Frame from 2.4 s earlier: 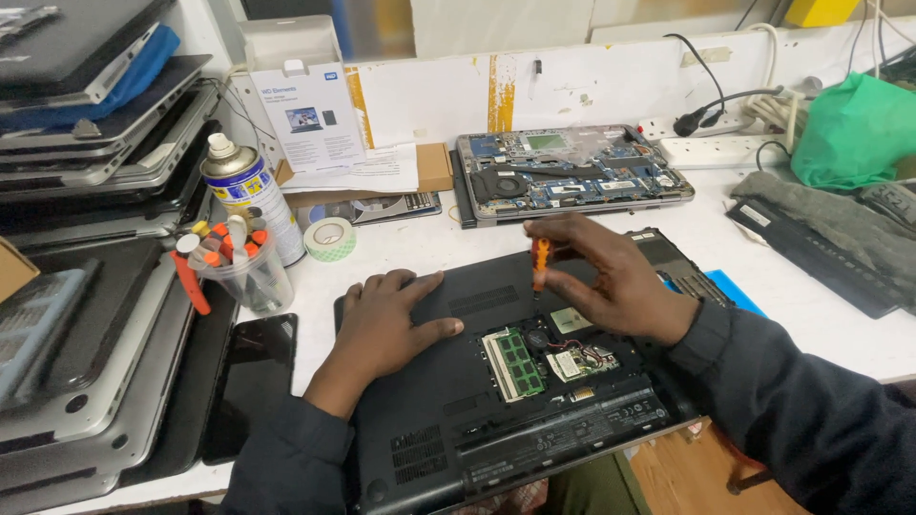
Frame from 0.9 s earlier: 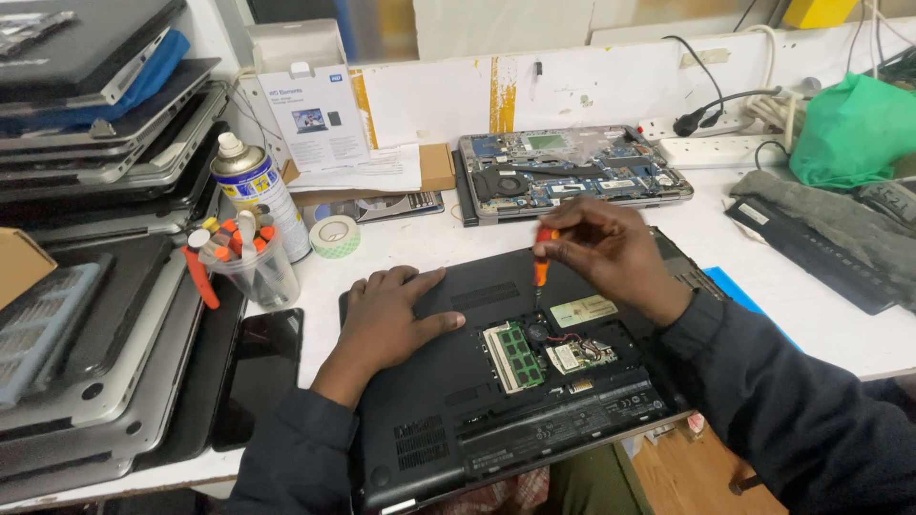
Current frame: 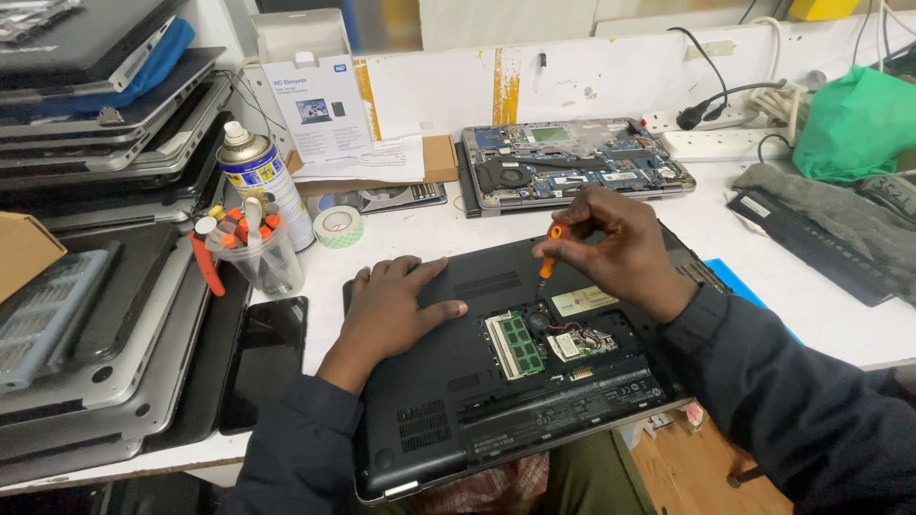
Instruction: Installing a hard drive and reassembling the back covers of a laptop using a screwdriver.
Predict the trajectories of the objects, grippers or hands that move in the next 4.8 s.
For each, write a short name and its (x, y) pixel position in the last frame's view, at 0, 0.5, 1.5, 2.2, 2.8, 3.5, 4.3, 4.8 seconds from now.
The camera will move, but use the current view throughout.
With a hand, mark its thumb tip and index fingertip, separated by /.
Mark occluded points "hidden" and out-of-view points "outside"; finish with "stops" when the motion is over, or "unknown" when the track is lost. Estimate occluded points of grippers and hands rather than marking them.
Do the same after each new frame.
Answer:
orange and red screwdriver: (550, 255) (545, 256) (542, 255) (540, 257) (549, 255) (397, 284) (353, 310) (372, 296)
left hand: (462, 300)/(443, 261) (463, 298)/(442, 261) (412, 372)/(403, 332) (413, 386)/(393, 333) (415, 395)/(374, 324) (410, 393)/(345, 312) stops
right hand: (539, 249)/(549, 225) (536, 246)/(551, 232) (529, 262)/(556, 237) (542, 259)/(557, 235) (551, 257)/(567, 222) (401, 286)/(401, 243) (359, 317)/(349, 288) (371, 293)/(375, 269)

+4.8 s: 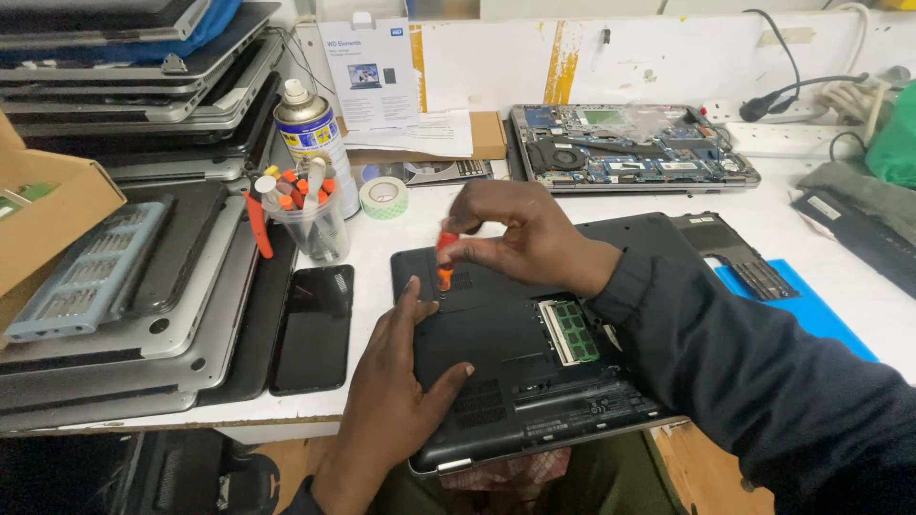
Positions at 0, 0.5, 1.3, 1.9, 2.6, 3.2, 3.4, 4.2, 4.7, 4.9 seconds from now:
orange and red screwdriver: (445, 266) (439, 270) (430, 254) (433, 258) (437, 261) (440, 265) (419, 267) (427, 271) (607, 231) (678, 245)
left hand: (467, 364)/(411, 278) (432, 333)/(401, 254) (454, 283)/(427, 215) (447, 287)/(423, 216) (454, 294)/(430, 220) (451, 295)/(435, 222) (438, 285)/(426, 221) (416, 282)/(418, 237) (474, 286)/(458, 251) (520, 286)/(496, 249)
right hand: (445, 262)/(449, 238) (431, 260)/(444, 246) (430, 253)/(429, 239) (430, 257)/(436, 244) (425, 262)/(429, 242) (430, 260)/(434, 243) (425, 249)/(419, 240) (418, 275)/(431, 250) (610, 210)/(627, 177) (688, 223)/(702, 196)

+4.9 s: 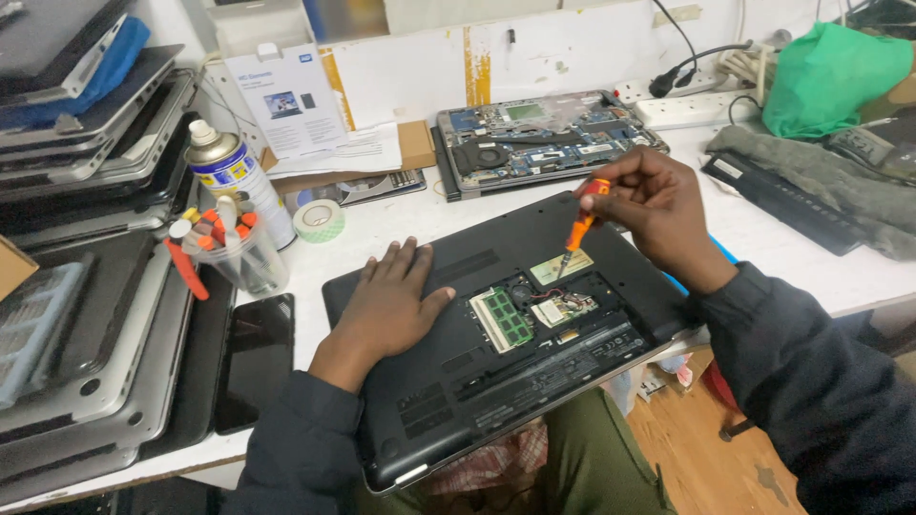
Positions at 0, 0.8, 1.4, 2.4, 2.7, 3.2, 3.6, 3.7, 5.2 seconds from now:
orange and red screwdriver: (582, 225) (536, 219) (519, 232) (693, 236) (694, 226) (733, 266) (649, 354) (627, 363) (667, 301)
black L-shaped vented laptop cover panel: (654, 223) (654, 223) (654, 223) (638, 217) (639, 213) (633, 230) (543, 265) (535, 275) (553, 289)
left hand: (447, 286)/(425, 254) (492, 272)/(455, 238) (488, 274)/(452, 239) (470, 313)/(439, 259) (455, 388)/(426, 318) (472, 382)/(442, 321) (538, 318)/(510, 281) (531, 307)/(517, 286) (484, 332)/(479, 283)
right hand: (586, 204)/(595, 177) (534, 211)/(535, 185) (507, 235)/(507, 214) (663, 256)/(685, 237) (678, 239)/(692, 235) (696, 253)/(678, 270) (618, 293)/(586, 328) (596, 305)/(565, 334) (629, 290)/(625, 280)

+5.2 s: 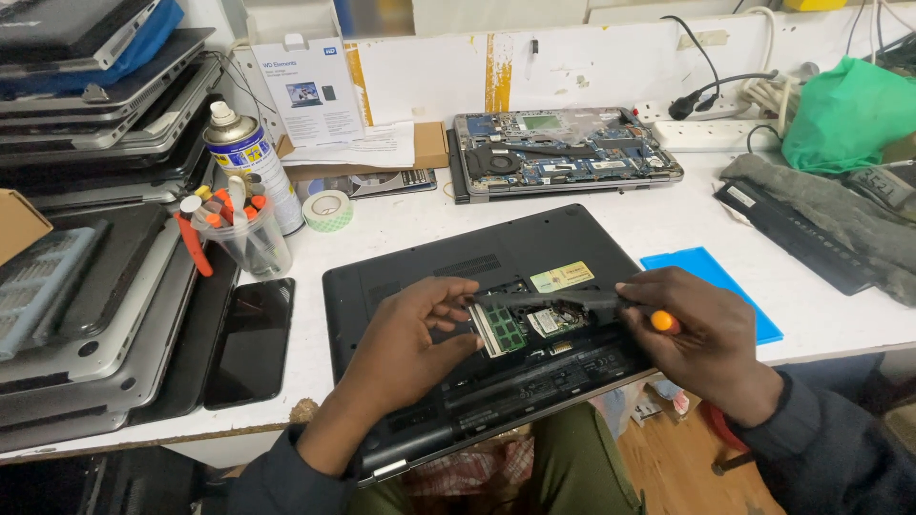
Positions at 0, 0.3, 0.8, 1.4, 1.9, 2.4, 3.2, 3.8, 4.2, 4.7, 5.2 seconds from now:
orange and red screwdriver: (663, 322) (699, 322) (592, 392) (633, 330) (624, 304) (626, 293) (608, 273) stops
black L-shaped vented laptop cover panel: (551, 299) (606, 273) (547, 324) (540, 325) (536, 308) stops
left hand: (477, 335)/(477, 286) (490, 316)/(471, 269) (502, 323)/(521, 293) (488, 298)/(496, 279) (466, 333)/(469, 269) (478, 329)/(466, 272) stops
right hand: (625, 307)/(622, 297) (627, 293)/(645, 284) (539, 390)/(535, 348) (600, 348)/(575, 319) (593, 334)/(579, 300) (590, 329)/(573, 295) (580, 312)/(564, 284) stops

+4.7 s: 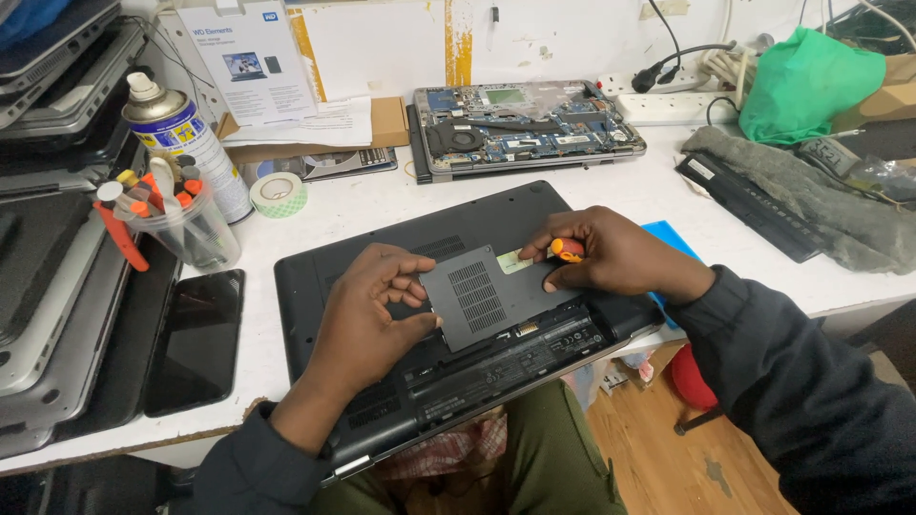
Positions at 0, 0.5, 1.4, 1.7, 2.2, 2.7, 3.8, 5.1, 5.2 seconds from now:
orange and red screwdriver: (567, 250) (565, 249) (583, 273) (568, 272) (565, 281) (587, 269) (619, 264) (554, 209) (545, 211)
left hand: (436, 318)/(430, 262) (435, 314)/(429, 258) (427, 313)/(426, 258) (412, 312)/(424, 259) (461, 329)/(440, 268) (465, 332)/(441, 278) (466, 341)/(444, 274) (509, 334)/(471, 273) (508, 332)/(470, 272)
right hand: (543, 288)/(526, 262) (538, 288)/(528, 263) (566, 302)/(528, 267) (565, 294)/(523, 269) (557, 306)/(519, 273) (574, 301)/(547, 261) (584, 291)/(568, 274) (540, 212)/(527, 161) (528, 211)/(516, 160)

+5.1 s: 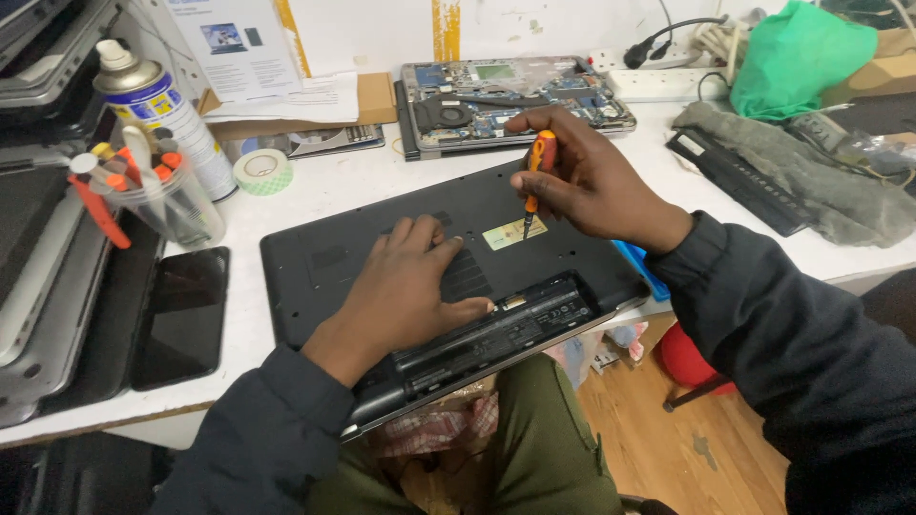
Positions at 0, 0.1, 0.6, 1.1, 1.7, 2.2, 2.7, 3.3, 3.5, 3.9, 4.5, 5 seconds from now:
orange and red screwdriver: (537, 177) (528, 179) (482, 190) (477, 192) (468, 194) (481, 193) (476, 198) (484, 178) (477, 191) (474, 190) (463, 187) (478, 193)
left hand: (493, 304)/(457, 245) (492, 303)/(455, 245) (490, 305)/(457, 248) (490, 304)/(457, 247) (492, 305)/(459, 248) (462, 278)/(461, 244) (430, 263)/(449, 245) (495, 219)/(489, 199) (484, 219)/(479, 210) (475, 225)/(478, 201) (476, 214)/(471, 199) (483, 221)/(476, 204)
right hand: (522, 180)/(510, 128) (511, 179)/(498, 127) (473, 187)/(460, 145) (459, 194)/(453, 140) (467, 176)/(461, 160) (488, 177)/(482, 148) (473, 193)/(474, 167) (476, 185)/(490, 159) (470, 183)/(484, 163) (471, 173)/(483, 160) (454, 181)/(469, 169) (467, 185)/(477, 164)

